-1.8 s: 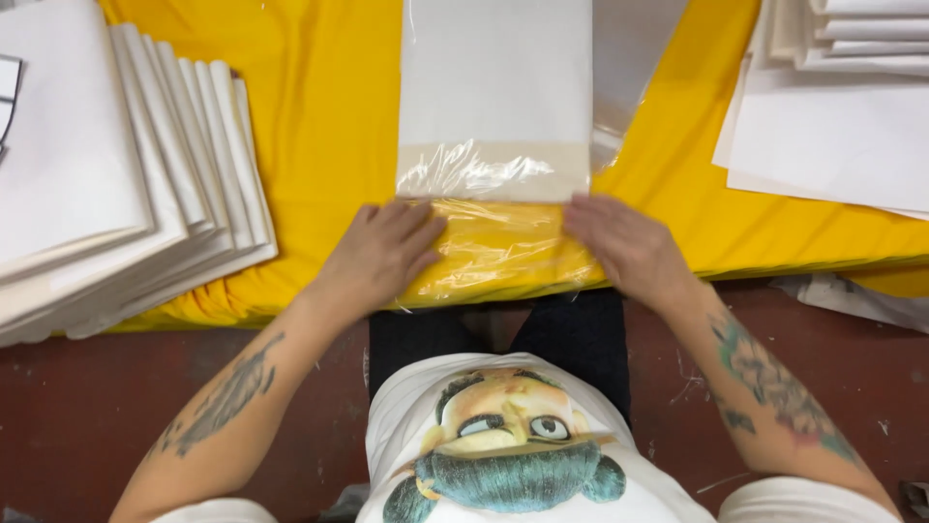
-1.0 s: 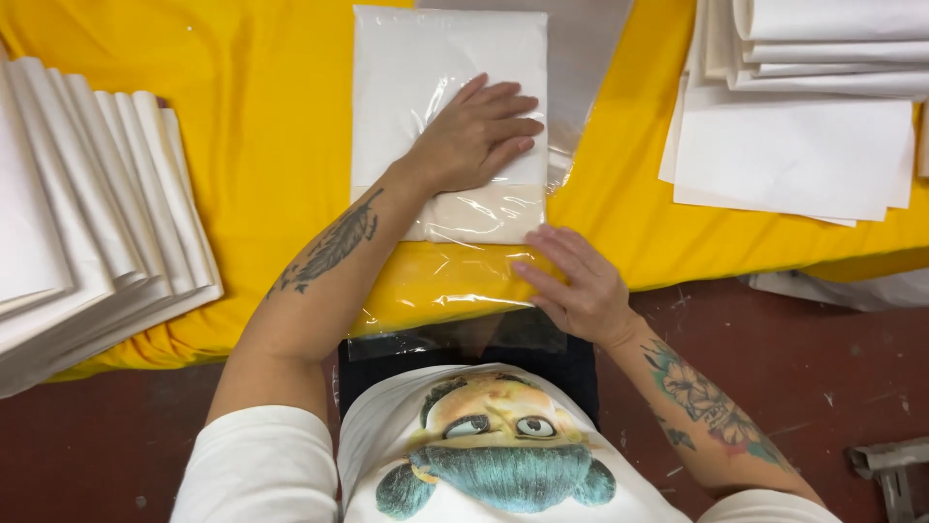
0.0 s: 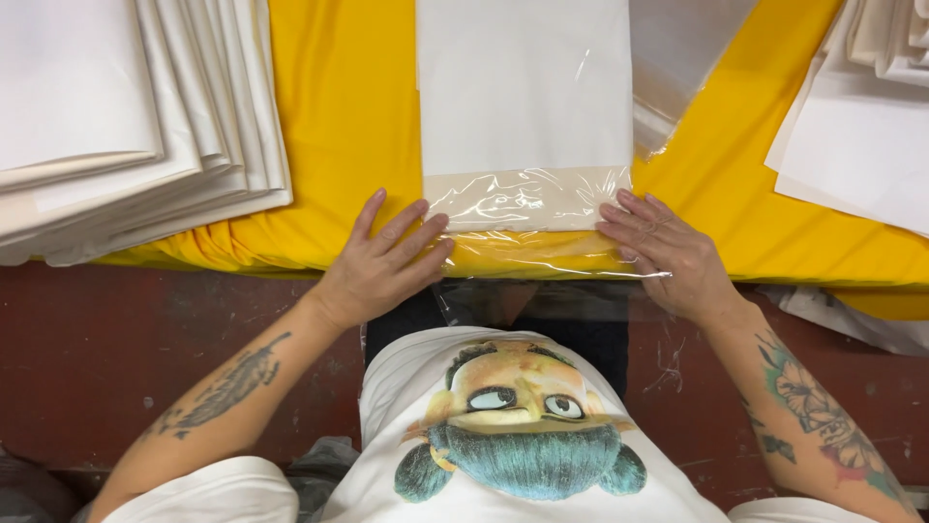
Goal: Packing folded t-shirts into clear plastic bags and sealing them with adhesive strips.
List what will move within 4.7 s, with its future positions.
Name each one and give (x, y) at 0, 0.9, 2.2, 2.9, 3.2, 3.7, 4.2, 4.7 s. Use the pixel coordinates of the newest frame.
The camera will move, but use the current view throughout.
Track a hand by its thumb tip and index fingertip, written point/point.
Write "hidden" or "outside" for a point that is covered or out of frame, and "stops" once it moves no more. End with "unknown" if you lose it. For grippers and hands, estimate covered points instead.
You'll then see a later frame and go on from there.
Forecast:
folded cream t-shirt in clear plastic bag: (525, 109) (514, 117) (514, 108) (532, 99) (531, 99) (447, 22) outside outside
left hand: (442, 267)/(458, 245) (426, 195)/(431, 197) (542, 224)/(538, 164) (525, 173)/(508, 125) (453, 168)/(428, 130) (393, 184)/(409, 153) outside (526, 24)/outside
right hand: (620, 249)/(599, 229) (647, 181)/(630, 194) (648, 143)/(637, 164) (662, 151)/(656, 162) (639, 123)/(639, 146) (531, 71)/(515, 98) (518, 27)/outside (507, 41)/outside

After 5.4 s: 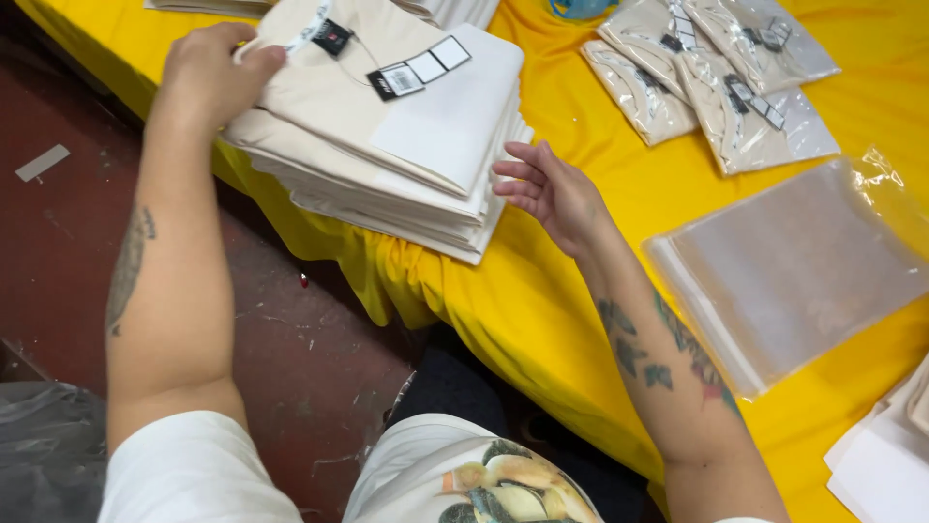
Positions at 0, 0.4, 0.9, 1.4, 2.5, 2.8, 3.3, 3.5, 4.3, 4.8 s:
folded cream t-shirt with tags and paper insert: (380, 84) (384, 80) (567, 269) (619, 312) stops
clear plastic bag: hidden hidden hidden (819, 264) (860, 260) (872, 261) (875, 255) (876, 252) (857, 254) (827, 223)
left hand: (277, 51)/(251, 32) (279, 54)/(258, 33) (497, 350)/(493, 327) (647, 358)/(639, 344) (757, 235)/(743, 236) (766, 243)/(750, 240) (787, 255)/(777, 248) (791, 249)/(779, 247) (761, 217)/(763, 204) (688, 189)/(705, 151)
right hand: (544, 144)/(508, 149) (445, 157)/(466, 115) (682, 316)/(672, 249) (718, 273)/(727, 272) (778, 274)/(790, 265) (752, 265)/(807, 249) (795, 265)/(803, 267) (821, 273)/(820, 270) (768, 267)/(787, 261) (716, 269)/(720, 268)

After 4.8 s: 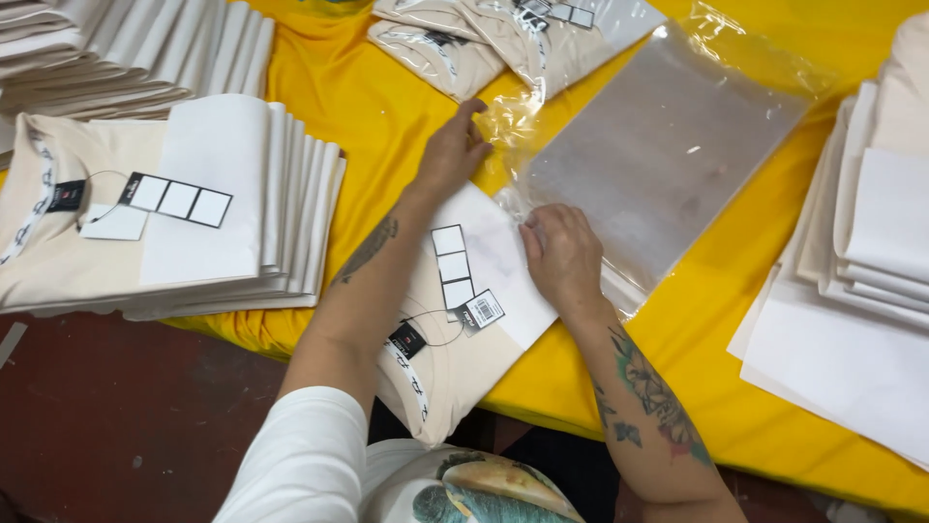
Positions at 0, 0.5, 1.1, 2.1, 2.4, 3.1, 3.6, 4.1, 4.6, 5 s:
folded cream t-shirt with tags and paper insert: (450, 302) (450, 302) (457, 313) (506, 340) stops
clear plastic bag: (617, 131) (589, 125) (583, 166) (557, 180) (541, 185) (588, 154) (595, 159) (611, 150) (612, 155) (603, 175)
left hand: (489, 149)/(484, 105) (471, 171)/(457, 160) (462, 169)/(462, 163) (445, 218)/(441, 219) (449, 210)/(445, 208) (472, 191)/(469, 185) (487, 203)/(487, 192) (504, 185)/(510, 177) (501, 200)/(502, 185) (506, 205)/(518, 187)
right hand: (527, 226)/(531, 224) (549, 218)/(543, 218) (563, 295)/(576, 280) (577, 303)/(587, 305) (569, 309)/(623, 269) (647, 241)/(644, 244) (649, 256)/(643, 253) (638, 247)/(629, 241) (668, 237)/(645, 233) (612, 275)/(642, 259)

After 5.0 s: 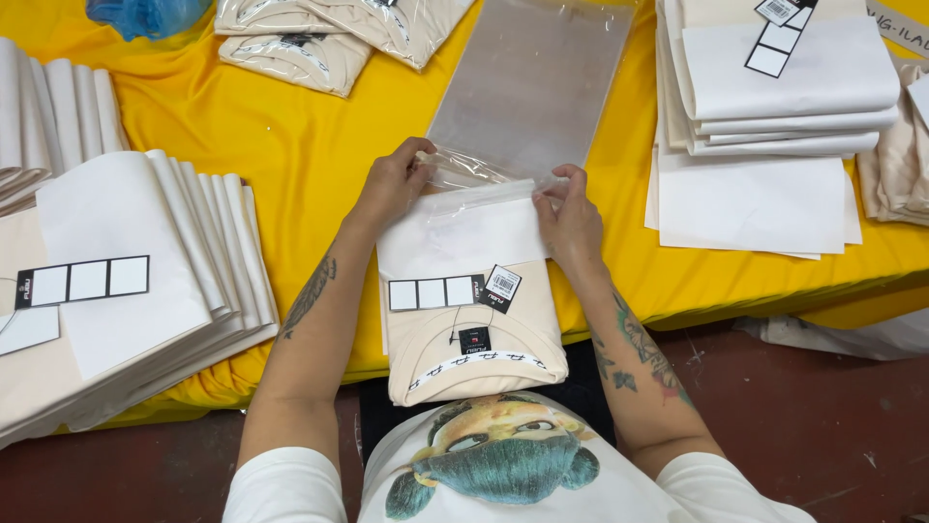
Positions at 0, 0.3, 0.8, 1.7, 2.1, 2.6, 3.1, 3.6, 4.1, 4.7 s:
clear plastic bag: (501, 113) (498, 117) (496, 115) (488, 98) (489, 96) (485, 97) (469, 99) (472, 97) (470, 101) (467, 125)
left hand: (426, 171)/(431, 151) (422, 172)/(428, 160) (409, 178)/(410, 168) (412, 185)/(409, 176) (410, 181)/(409, 173) (412, 169)/(411, 164) (396, 176)/(396, 170) (396, 174)/(398, 167) (392, 177)/(390, 173) (389, 172)/(388, 168)
right hand: (540, 197)/(559, 174) (528, 212)/(582, 175) (525, 206)/(565, 198) (492, 155)/(498, 177) (506, 163)/(499, 166) (492, 149)/(501, 159) (509, 167)/(508, 153) (456, 173)/(443, 167) (474, 192)/(478, 172) (490, 206)/(506, 181)

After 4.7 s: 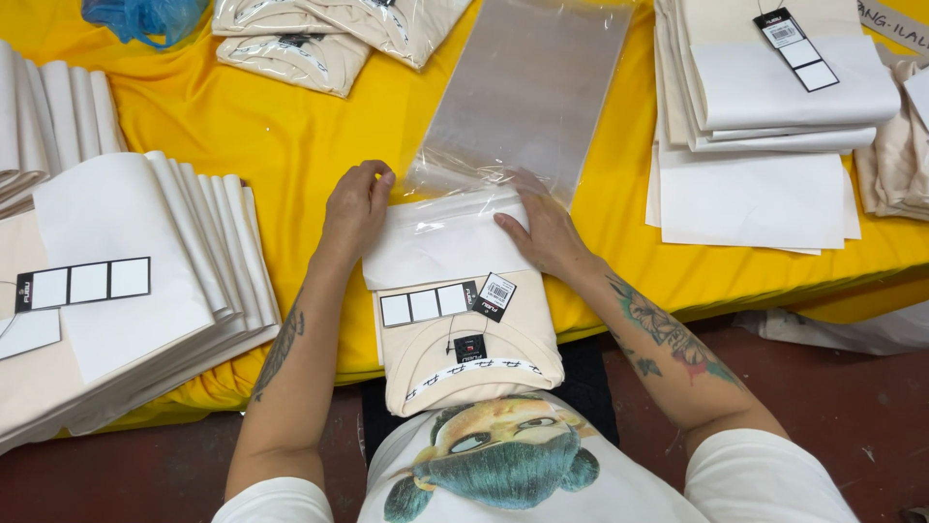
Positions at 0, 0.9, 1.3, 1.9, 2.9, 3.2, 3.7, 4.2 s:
clear plastic bag: (464, 123) (468, 136) (444, 146) (430, 141) (448, 124) (480, 113) (514, 97) (525, 97)
left hand: (386, 172)/(385, 168) (402, 193)/(404, 176) (362, 204)/(375, 190) (346, 217)/(353, 201) (442, 172)/(447, 174) (434, 143)/(449, 155) (425, 141)/(445, 148) (472, 191)/(487, 165)
right hand: (489, 204)/(504, 179) (501, 200)/(519, 166) (511, 200)/(536, 175) (510, 198)/(505, 198) (508, 188)/(519, 173) (473, 165)/(503, 139) (490, 152)/(482, 144) (512, 161)/(506, 161)

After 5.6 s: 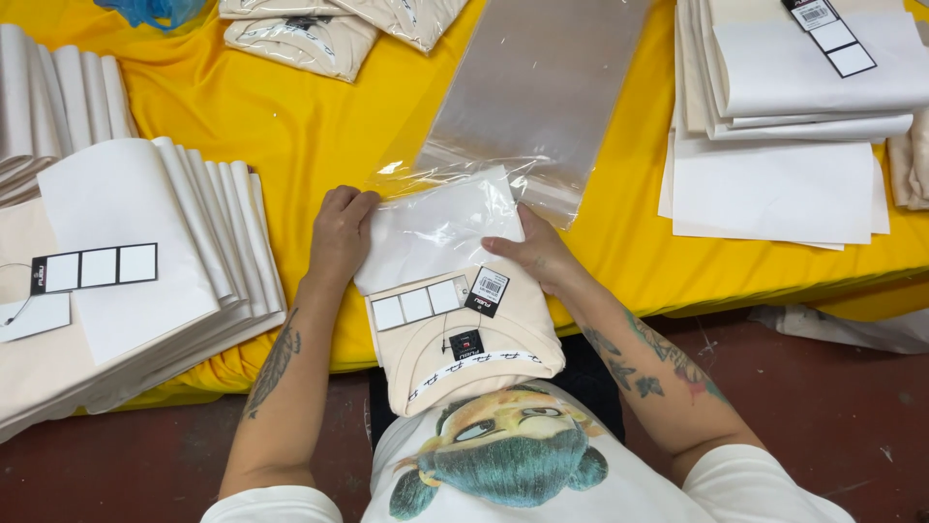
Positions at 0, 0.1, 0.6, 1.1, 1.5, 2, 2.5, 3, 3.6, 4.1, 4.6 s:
clear plastic bag: (436, 123) (435, 125) (426, 141) (436, 153) (435, 156) (428, 166) (431, 153) (430, 145) stops
left hand: (368, 202)/(375, 199) (360, 209)/(369, 205) (348, 232)/(352, 232) (358, 276)/(363, 276) (373, 282)/(379, 280) (403, 311)/(389, 285) (398, 310)/(378, 286) (401, 307)/(377, 277) (400, 256)/(389, 232) (446, 266)/(447, 241) (508, 310)/(499, 265)
right hand: (474, 240)/(496, 211) (477, 240)/(497, 206) (486, 246)/(493, 212) (519, 253)/(537, 203) (523, 247)/(524, 245) (473, 287)/(463, 244) (462, 234)/(463, 235) (464, 215)/(466, 222) stops

